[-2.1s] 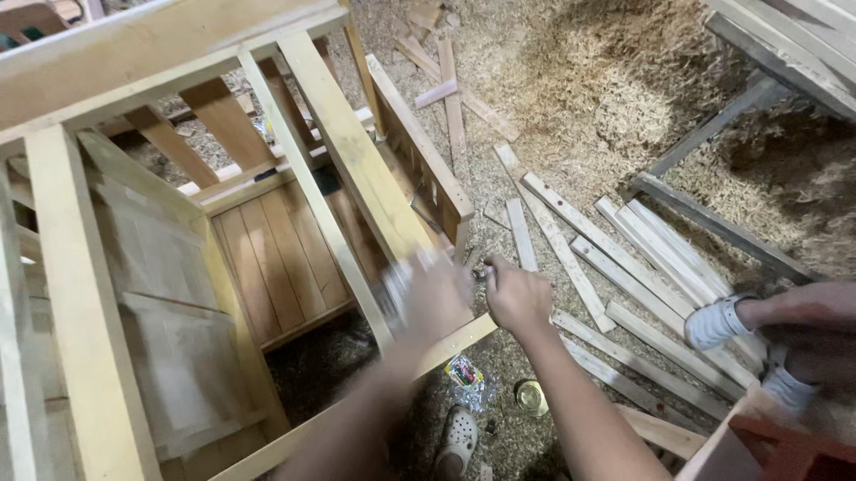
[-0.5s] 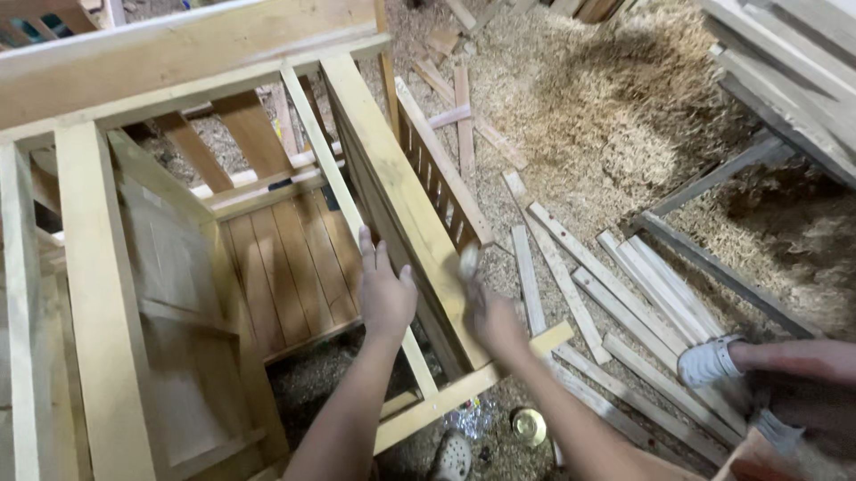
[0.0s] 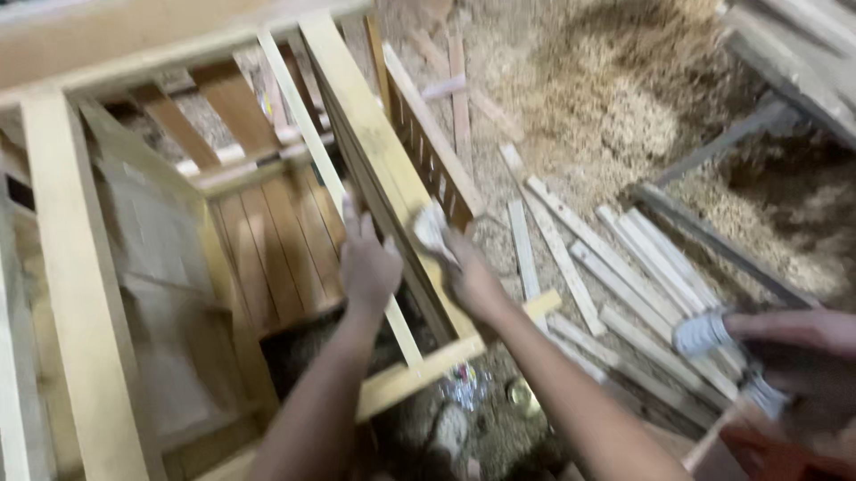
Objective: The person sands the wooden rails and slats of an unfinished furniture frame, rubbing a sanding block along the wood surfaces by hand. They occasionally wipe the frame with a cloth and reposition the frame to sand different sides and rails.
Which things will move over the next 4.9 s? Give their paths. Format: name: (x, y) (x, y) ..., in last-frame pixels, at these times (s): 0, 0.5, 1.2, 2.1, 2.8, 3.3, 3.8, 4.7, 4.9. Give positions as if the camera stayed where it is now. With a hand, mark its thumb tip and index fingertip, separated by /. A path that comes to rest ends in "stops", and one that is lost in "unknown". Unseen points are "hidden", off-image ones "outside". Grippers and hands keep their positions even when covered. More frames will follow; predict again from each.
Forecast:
sandpaper sheet with white printed back: (432, 231) (439, 240) (442, 277) (387, 175) (396, 189) (393, 189) (407, 162) (427, 167) (468, 241)
left hand: (390, 241)/(368, 216) (390, 242)/(371, 219) (396, 253)/(379, 229) (396, 259)/(373, 223) (398, 267)/(378, 232) (397, 273)/(380, 235) (398, 272)/(385, 237) (392, 266)/(379, 231) (392, 267)/(380, 232)
right hand: (454, 267)/(441, 238) (457, 277)/(445, 242) (460, 297)/(440, 249) (419, 210)/(405, 160) (426, 220)/(409, 174) (429, 219)/(405, 170) (424, 195)/(420, 187) (423, 184)/(421, 178) (463, 255)/(459, 238)

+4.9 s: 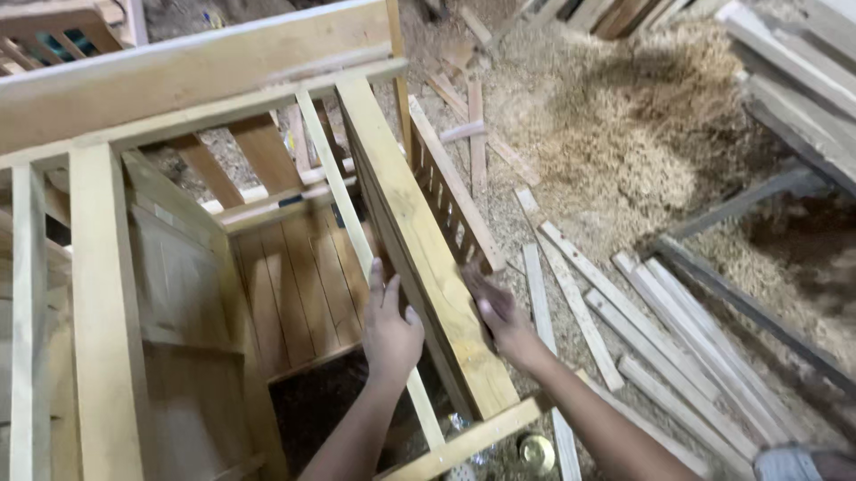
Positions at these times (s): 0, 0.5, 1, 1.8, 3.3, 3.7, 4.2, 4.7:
sandpaper sheet with white printed back: (484, 289) (428, 273) (487, 342) (485, 314) (439, 225) (422, 209) (420, 194) (451, 212)
left hand: (407, 312)/(396, 277) (409, 305)/(395, 269) (406, 291)/(396, 257) (416, 295)/(403, 254) (373, 211)/(352, 172) (374, 214)/(352, 172) (385, 217)/(360, 179) (375, 182)/(351, 158)
right hand: (479, 303)/(474, 283) (455, 298)/(434, 259) (495, 389)/(444, 362) (463, 351)/(457, 330) (411, 255)/(407, 238) (413, 241)/(409, 232) (404, 224)/(400, 211) (414, 235)/(411, 219)

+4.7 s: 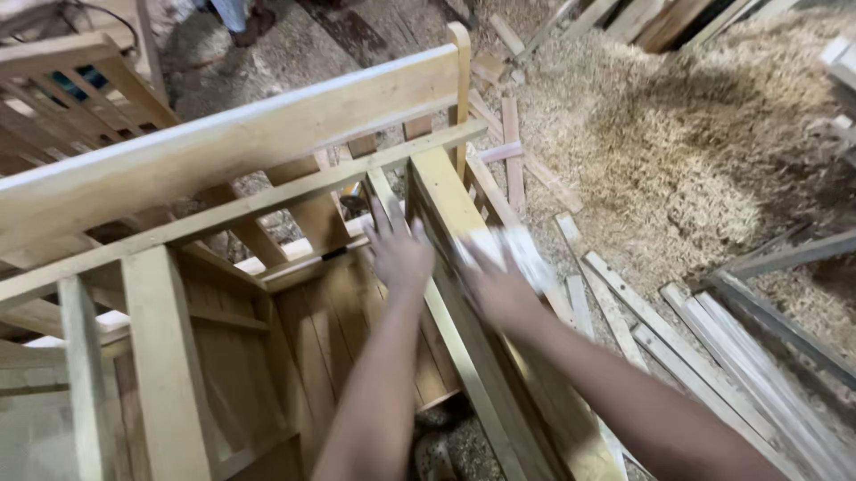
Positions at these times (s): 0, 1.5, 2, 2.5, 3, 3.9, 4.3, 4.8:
sandpaper sheet with white printed back: (506, 258) (479, 193) (476, 206) (472, 221) (484, 242) (478, 216) (459, 199) (457, 188)
left hand: (418, 222)/(391, 196) (419, 215)/(385, 177) (413, 214)/(380, 175) (405, 216)/(372, 176) (407, 216)/(374, 177) (411, 212)/(378, 180) (418, 210)/(383, 177) (425, 205)/(390, 170)
right hand: (466, 284)/(460, 264) (441, 223)/(435, 203) (439, 232)/(434, 209) (443, 244)/(433, 222) (455, 265)/(445, 240) (440, 242)/(431, 219) (445, 224)/(439, 208) (449, 217)/(443, 203)

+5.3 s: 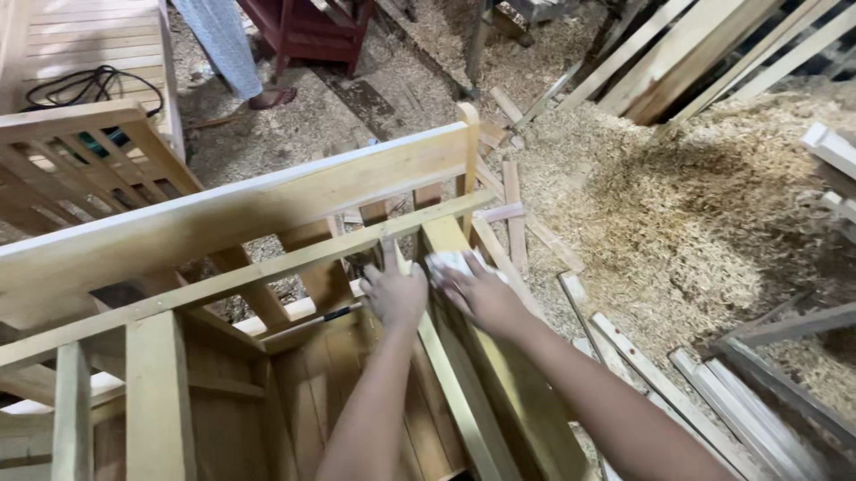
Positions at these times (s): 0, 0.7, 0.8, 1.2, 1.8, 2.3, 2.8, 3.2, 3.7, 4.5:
sandpaper sheet with white printed back: (457, 267) (507, 368) (477, 314) (493, 352) (471, 306) (429, 223) (432, 226) (434, 224) (441, 243) (463, 239)
left hand: (417, 266)/(385, 232) (423, 305)/(396, 271) (423, 312)/(395, 276) (426, 319)/(396, 279) (429, 312)/(394, 272) (418, 280)/(380, 241) stops
right hand: (448, 293)/(442, 275) (490, 396)/(478, 371) (461, 340)/(453, 316) (480, 383)/(467, 361) (474, 327)/(470, 298) (440, 243)/(437, 227) (452, 244)/(443, 247) (452, 236)/(440, 238) (440, 268)/(444, 238) (455, 249)/(456, 244)

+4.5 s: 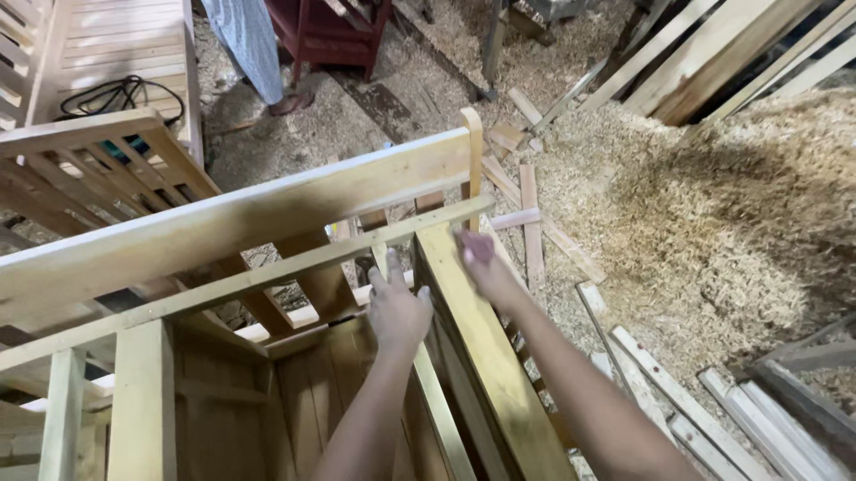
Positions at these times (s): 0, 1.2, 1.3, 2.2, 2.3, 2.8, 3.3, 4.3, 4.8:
sandpaper sheet with white printed back: (475, 246) (508, 320) (524, 368) (459, 256) (458, 259) (462, 248) (452, 233) (512, 340) (513, 403)
left hand: (426, 290)/(387, 251) (425, 288)/(386, 250) (426, 289)/(387, 250) (433, 288)/(396, 249) (434, 288)/(397, 250) (431, 289)/(396, 251) (434, 287)/(401, 251) (428, 266)/(389, 237) (506, 417)/(482, 404)
right hand: (465, 257)/(468, 251) (498, 328)/(498, 319) (517, 382)/(506, 356) (455, 286)/(449, 258) (454, 289)/(446, 262) (440, 267)/(436, 243) (443, 257)/(442, 234) (495, 370)/(479, 354) (536, 363)/(527, 364)

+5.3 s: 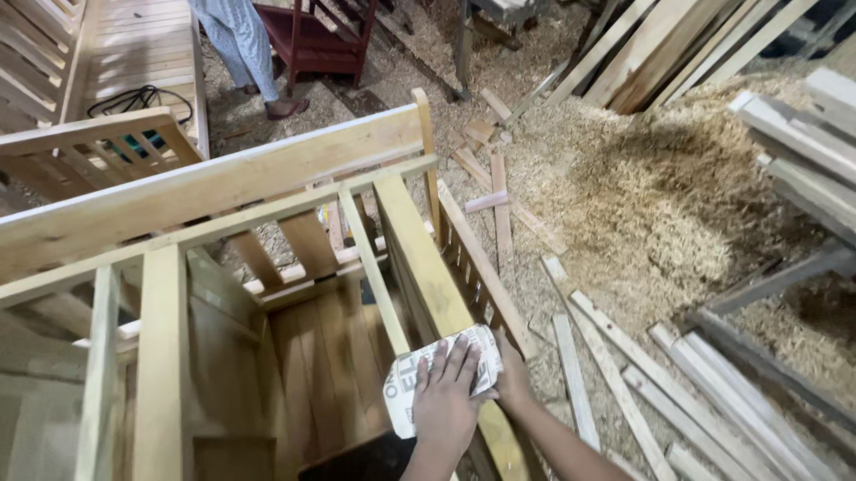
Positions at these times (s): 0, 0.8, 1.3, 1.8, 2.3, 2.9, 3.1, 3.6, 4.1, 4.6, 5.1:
sandpaper sheet with white printed back: (441, 374) (408, 245) (408, 238) (407, 240) (407, 245) (405, 239) (430, 295) (415, 270) (416, 273) (415, 258) (428, 284)
left hand: (484, 386)/(477, 344) (420, 259)/(393, 243) (418, 246)/(407, 233) (423, 245)/(417, 238) (423, 251)/(426, 246) (438, 241)/(431, 238) (454, 306)/(455, 291) (429, 278)/(425, 256) (429, 277)/(429, 258) (435, 260)/(431, 237) (456, 286)/(455, 278)
right hand: (492, 349)/(485, 329) (483, 346)/(481, 347) (462, 307)/(464, 302) (455, 299)/(458, 287) (461, 303)/(467, 309) (470, 312)/(482, 304) (467, 309)/(480, 307) (461, 311)/(469, 327) (460, 316)/(467, 332) (461, 309)/(469, 324) (478, 321)/(480, 315)

